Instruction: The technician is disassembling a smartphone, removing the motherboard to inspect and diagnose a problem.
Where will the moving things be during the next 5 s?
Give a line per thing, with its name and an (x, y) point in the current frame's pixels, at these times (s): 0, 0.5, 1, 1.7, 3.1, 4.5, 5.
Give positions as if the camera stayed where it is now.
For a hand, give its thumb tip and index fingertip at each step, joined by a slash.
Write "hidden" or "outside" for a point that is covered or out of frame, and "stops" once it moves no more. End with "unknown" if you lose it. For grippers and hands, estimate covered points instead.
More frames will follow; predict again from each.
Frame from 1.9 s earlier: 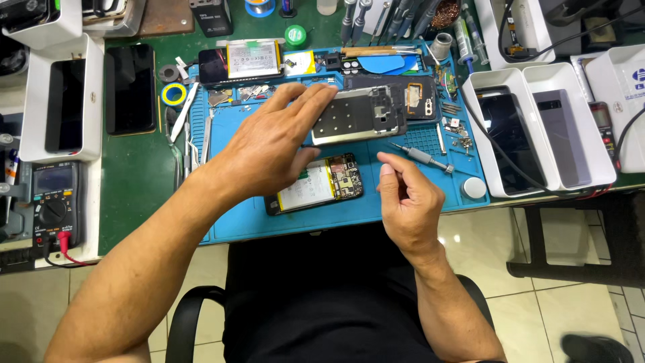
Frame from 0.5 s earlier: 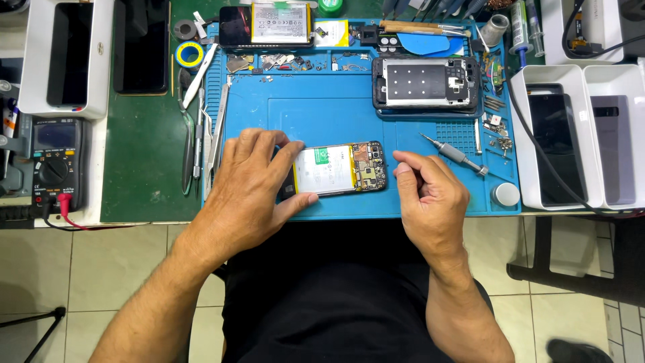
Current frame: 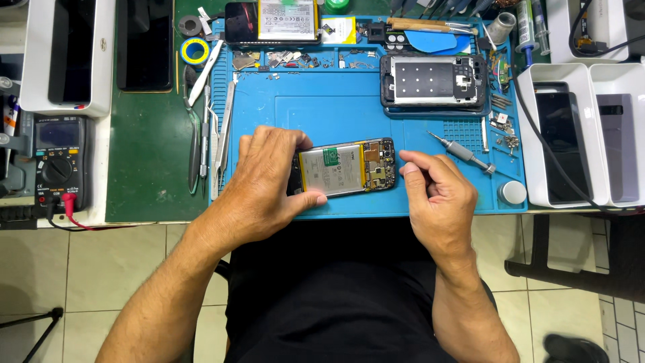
right hand: (407, 164)/(401, 153) (433, 158)/(426, 147) (480, 176)/(446, 152) (456, 231)/(406, 162) (371, 188)/(374, 184) (444, 223)/(407, 153) (479, 201)/(438, 140)

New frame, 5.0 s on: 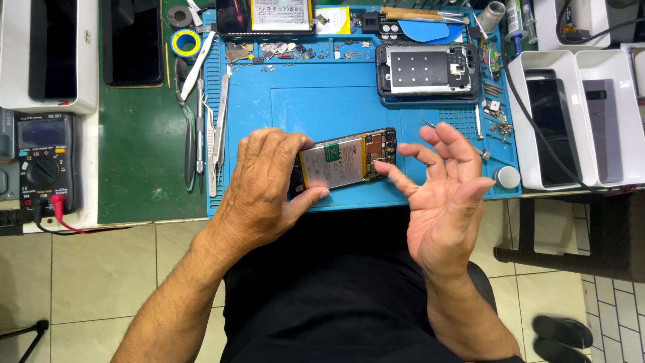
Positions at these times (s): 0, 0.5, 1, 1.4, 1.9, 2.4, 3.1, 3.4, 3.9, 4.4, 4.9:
left hand: (327, 192)/(309, 148) (326, 193)/(310, 147) (326, 191)/(310, 147) (326, 191)/(310, 146) (326, 189)/(311, 145) (327, 188)/(312, 144) (328, 187)/(313, 142) (377, 192)/(375, 130) (385, 182)/(381, 136) (388, 183)/(382, 133) (395, 182)/(393, 123)
right hand: (487, 184)/(439, 127) (461, 194)/(419, 130) (491, 166)/(434, 122) (516, 171)/(469, 116) (524, 173)/(463, 122) (527, 156)/(454, 124) (511, 116)/(445, 115) (515, 110)/(445, 112) (514, 112)/(450, 113) (402, 169)/(399, 166) (407, 163)/(405, 167)

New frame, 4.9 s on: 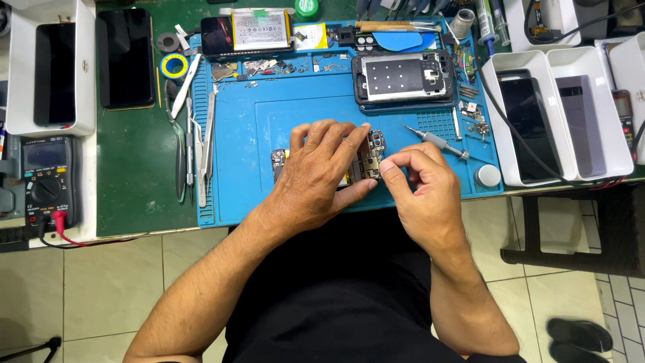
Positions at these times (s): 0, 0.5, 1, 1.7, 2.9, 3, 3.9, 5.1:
phone motherboard: (367, 155) (326, 117) (299, 117) (291, 122) (312, 146) (311, 152) (297, 163) (297, 164)
left hand: (373, 184)/(366, 127) (305, 114)/(340, 121) (263, 97)/(324, 126) (255, 103)/(316, 128) (317, 170)/(309, 124) (319, 179)/(306, 127) (302, 187)/(292, 138) (303, 188)/(290, 139)
right hand: (384, 164)/(382, 168) (390, 150)/(373, 161) (378, 153)/(363, 163) (372, 156)/(361, 165) (399, 148)/(390, 149) (399, 153)/(390, 149) (369, 180)/(361, 169) (355, 187)/(356, 179)

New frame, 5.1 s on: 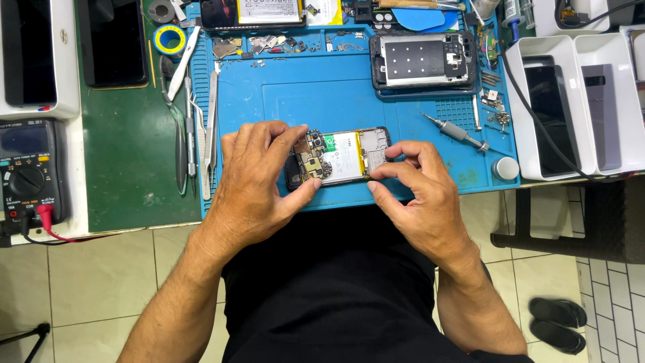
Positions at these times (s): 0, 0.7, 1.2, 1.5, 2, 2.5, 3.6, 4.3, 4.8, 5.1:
right hand: (372, 181)/(374, 173) (372, 174)/(376, 177) (375, 178)/(378, 172) (377, 176)/(372, 168) (375, 179)/(366, 170) (376, 176)/(373, 171) (374, 168)/(375, 163) (374, 176)/(378, 173) (372, 178)/(377, 175) (378, 171)/(379, 170)

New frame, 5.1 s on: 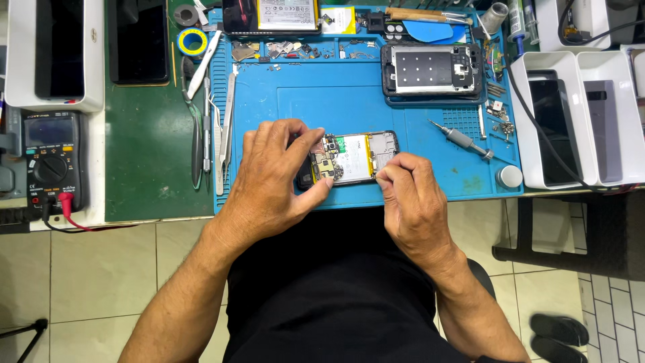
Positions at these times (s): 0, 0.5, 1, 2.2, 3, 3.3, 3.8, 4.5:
slim metal pry knife: (207, 129) (207, 129) (197, 99) (218, 100) (343, 192) (343, 193) (345, 192) (349, 192)
left hand: (329, 180)/(320, 131) (326, 183)/(317, 128) (242, 134)/(236, 131) (199, 126)/(196, 125) (318, 219)/(332, 183) (319, 217)/(331, 183) (321, 214)/(334, 181) (323, 217)/(338, 181)

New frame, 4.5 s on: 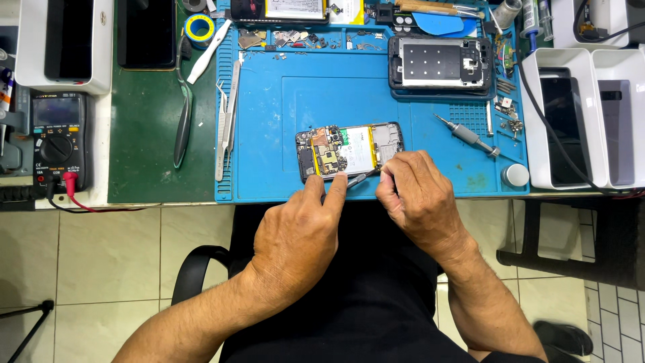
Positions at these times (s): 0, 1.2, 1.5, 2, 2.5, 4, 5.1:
phone motherboard: (328, 149) (328, 149) (328, 149) (328, 149) (328, 149) (339, 153) (355, 173)
slim metal pry knife: (351, 184) (348, 184) (260, 134) (205, 102) (209, 135) stops
left hand: (323, 207)/(340, 172) (325, 209)/(336, 174) (256, 155)/(255, 151) (207, 125)/(197, 119) (309, 139)/(304, 127) (346, 181)/(329, 130) (362, 203)/(343, 142)
right hand: (388, 166)/(388, 170) (395, 168)/(396, 169) (406, 158)/(405, 160) (407, 145)/(405, 148) (540, 139)/(537, 138) (385, 144)/(383, 135) (383, 165)/(382, 163)

